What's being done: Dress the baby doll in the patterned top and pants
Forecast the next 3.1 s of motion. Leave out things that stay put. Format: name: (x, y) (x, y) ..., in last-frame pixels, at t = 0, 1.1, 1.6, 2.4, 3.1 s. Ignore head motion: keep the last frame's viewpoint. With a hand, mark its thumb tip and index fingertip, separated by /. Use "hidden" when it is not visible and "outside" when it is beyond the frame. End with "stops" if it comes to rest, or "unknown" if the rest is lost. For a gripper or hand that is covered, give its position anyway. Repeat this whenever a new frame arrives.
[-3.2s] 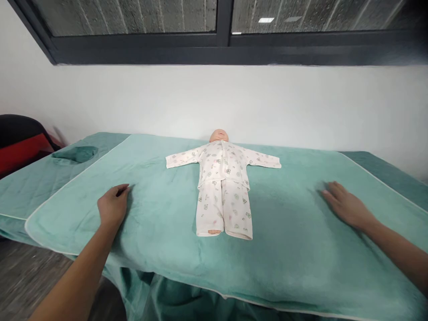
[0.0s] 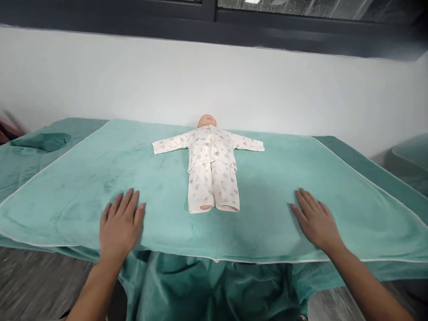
left hand: (143, 208)/(139, 193) (177, 234)/(179, 214) (135, 221)/(131, 205) stops
right hand: (293, 209)/(296, 193) (255, 226)/(254, 204) (308, 223)/(310, 204) stops

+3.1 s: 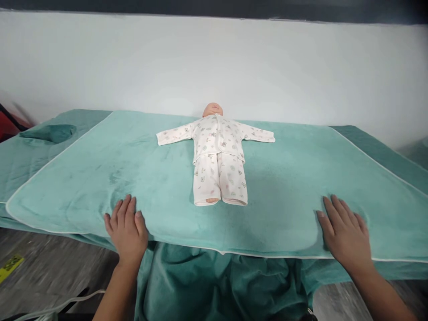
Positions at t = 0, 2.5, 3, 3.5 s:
bundle of white patterned baby clothes: hidden (146, 291) (278, 138) (283, 159)
left hand: (140, 212)/(136, 197) (142, 270)/(138, 250) (171, 218)/(173, 200) (191, 154)/(199, 151)

